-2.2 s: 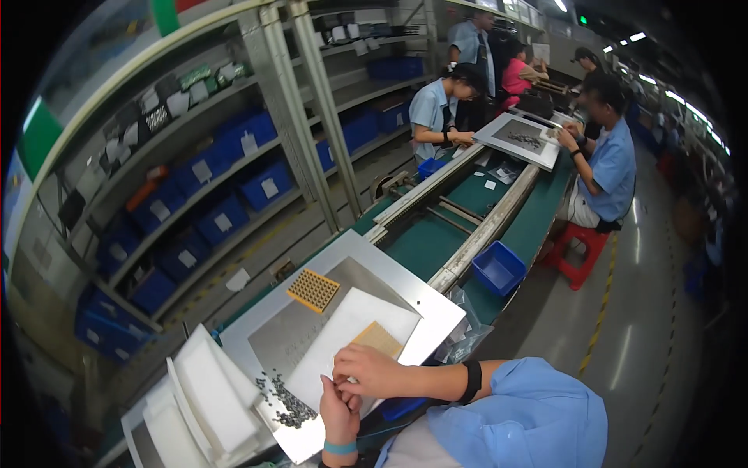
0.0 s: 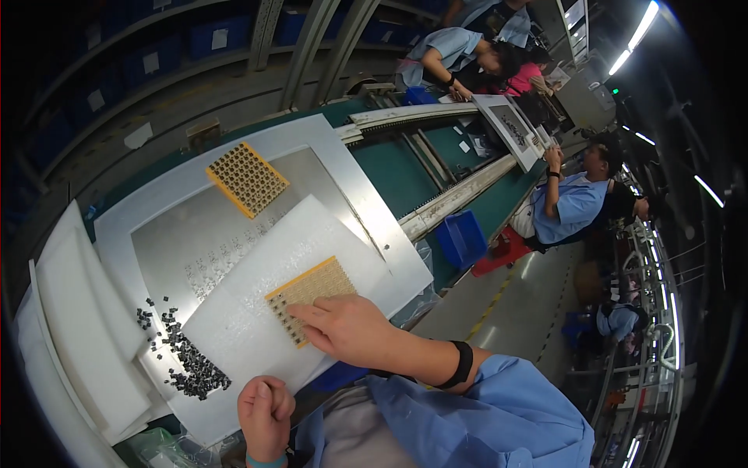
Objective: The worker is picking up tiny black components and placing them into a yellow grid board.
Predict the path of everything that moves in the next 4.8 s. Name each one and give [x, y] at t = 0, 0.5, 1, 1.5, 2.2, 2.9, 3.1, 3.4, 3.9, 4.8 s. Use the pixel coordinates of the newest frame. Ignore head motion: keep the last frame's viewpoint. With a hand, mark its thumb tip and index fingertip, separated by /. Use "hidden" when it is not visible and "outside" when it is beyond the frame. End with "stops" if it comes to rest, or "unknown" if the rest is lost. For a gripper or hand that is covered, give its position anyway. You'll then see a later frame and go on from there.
tiny black component: hidden hidden hidden outside outside [304, 408] [289, 409] hidden hidden hidden
left hand: [253, 385]/[274, 392] [321, 423]/[342, 419] outside outside outside [259, 465]/[269, 450] [238, 454]/[243, 441] [229, 446]/[238, 442] [233, 447]/[241, 442] [242, 450]/[252, 450]
right hand: [301, 334]/[287, 316] [357, 375]/[348, 356] outside outside outside [308, 416]/[308, 415] [293, 414]/[292, 412] [283, 418]/[281, 417] [284, 414]/[279, 414] [293, 417]/[289, 416]

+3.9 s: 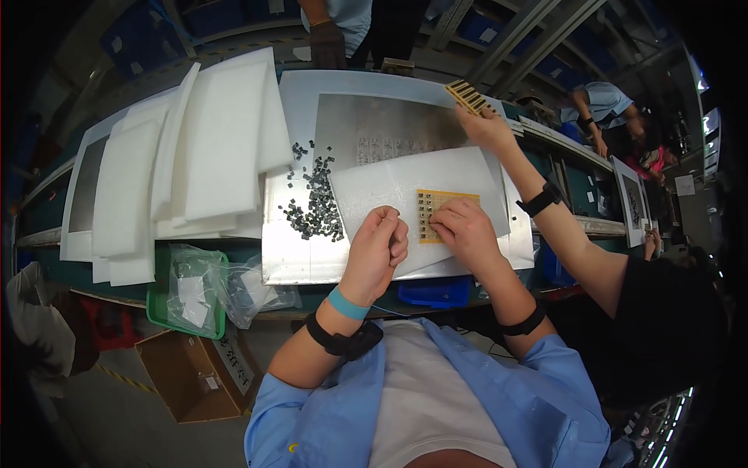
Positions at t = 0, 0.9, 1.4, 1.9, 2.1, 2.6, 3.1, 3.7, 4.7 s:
tiny black component: hidden hidden hidden hidden hidden hidden hidden [555, 246] [492, 210]
left hand: [382, 216]/[389, 220] [394, 219]/[400, 225] [394, 221]/[401, 229] [426, 216]/[431, 224] [459, 233]/[466, 240] [513, 238]/[518, 240] [544, 237]/[544, 241] [538, 240]/[537, 249] [447, 234]/[459, 242]
right hand: [427, 231]/[427, 225] [436, 233]/[436, 227] [438, 242]/[436, 236] [459, 244]/[458, 235] [486, 262]/[486, 250] [528, 246]/[528, 237] [561, 251]/[559, 234] [554, 257]/[551, 243] [484, 226]/[484, 220]

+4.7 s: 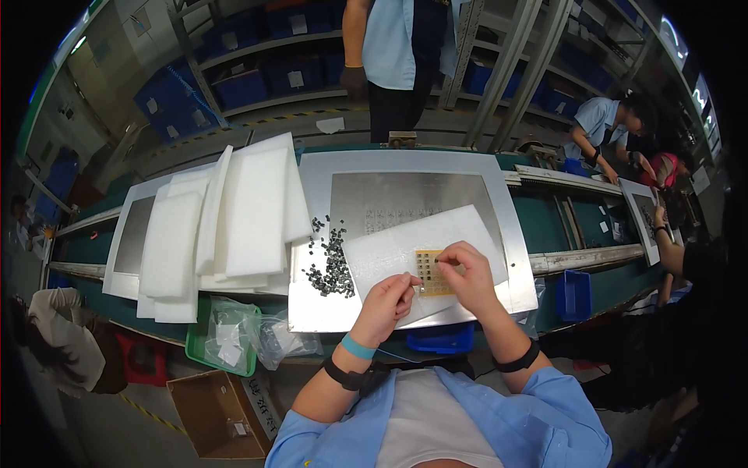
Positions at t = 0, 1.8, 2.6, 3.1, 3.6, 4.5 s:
tiny black component: [436, 261] [408, 291] hidden hidden [406, 290] [411, 292]
left hand: [396, 282]/[407, 287] [354, 288]/[362, 277] stops
right hand: [430, 274]/[431, 269] [406, 299]/[406, 296] stops

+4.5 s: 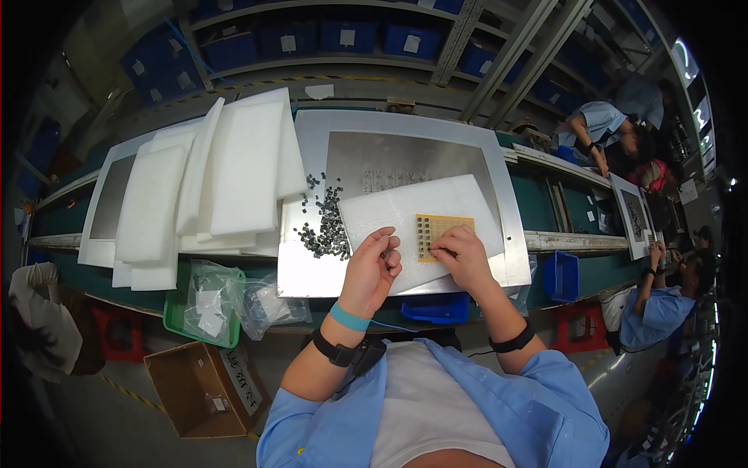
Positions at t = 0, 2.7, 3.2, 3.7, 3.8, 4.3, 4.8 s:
tiny black component: hidden hidden [435, 245] [441, 251] [443, 249] [436, 254] [433, 274]
right hand: [427, 258]/[426, 252] [439, 254]/[439, 247] [438, 257]/[440, 250] [444, 259]/[446, 251] [444, 258]/[447, 250] [436, 262]/[437, 256] [433, 282]/[435, 276]

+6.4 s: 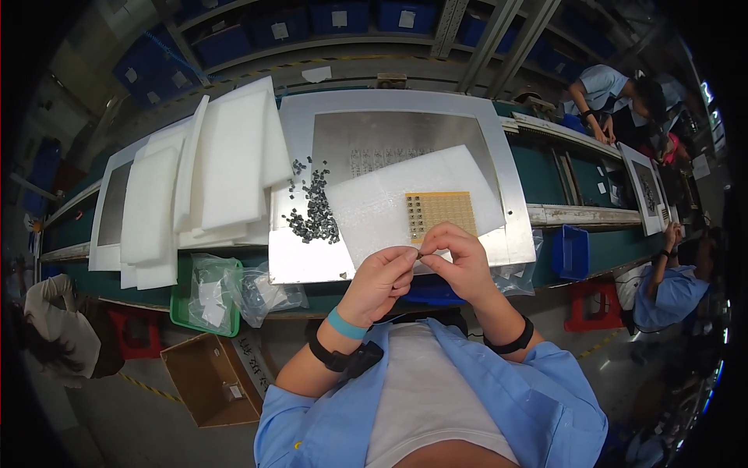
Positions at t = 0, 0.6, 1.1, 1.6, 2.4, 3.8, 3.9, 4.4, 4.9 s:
handful of tiny black components: hidden [360, 256] [350, 257] [354, 257] [388, 262] hidden hidden [387, 269] [382, 265]
tiny black component: [418, 255] [405, 237] [396, 236] [397, 237] hidden hidden hidden hidden hidden
left hand: [403, 253]/[413, 257] [349, 243]/[357, 226] [342, 236]/[352, 224] [337, 234]/[354, 226] [376, 238]/[393, 227] [386, 245]/[397, 245] [385, 244]/[397, 245] [385, 243]/[396, 243] [375, 236]/[386, 237]
right hand: [414, 267]/[416, 259] [403, 244]/[403, 239] [395, 242]/[395, 237] [400, 249]/[394, 241] [395, 248]/[391, 237] [403, 253]/[405, 245] [403, 252]/[405, 245] [404, 251]/[407, 244] [404, 245]/[407, 239]

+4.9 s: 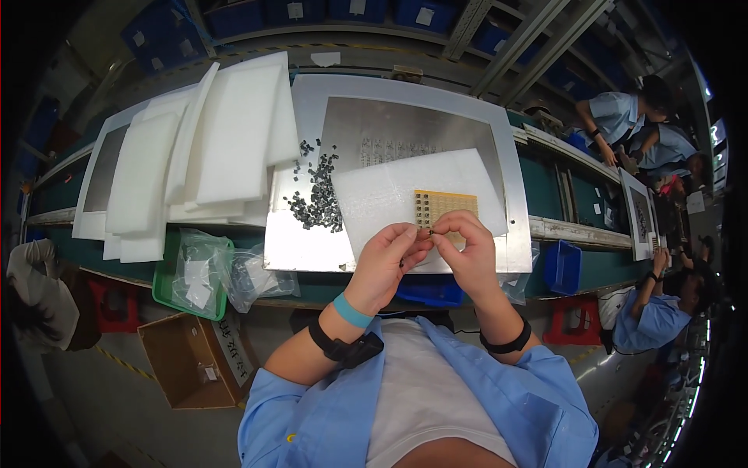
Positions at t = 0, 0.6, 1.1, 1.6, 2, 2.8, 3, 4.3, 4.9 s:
handful of tiny black components: [402, 263] [397, 260] [393, 258] hidden hidden hidden hidden [412, 245] hidden
tiny black component: [431, 232] [425, 244] [429, 196] [428, 194] hidden hidden hidden [433, 195] [433, 195]
tiny black component: hidden hidden hidden hidden hidden [509, 225] [514, 226] [452, 204] [430, 199]
left hand: [399, 231]/[408, 234] [406, 240]/[412, 240] [389, 229]/[397, 230] [391, 226]/[399, 227] [410, 218]/[418, 219] [493, 215]/[500, 221] [502, 218]/[508, 223] [401, 221]/[417, 225] [386, 223]/[403, 222]
right hand: [427, 245]/[432, 238] [423, 254]/[425, 247] [425, 203]/[425, 200] [425, 198]/[424, 195] [436, 196]/[436, 194] [511, 228]/[507, 217] [517, 232]/[512, 223] [448, 212]/[450, 208] [427, 207]/[428, 203]

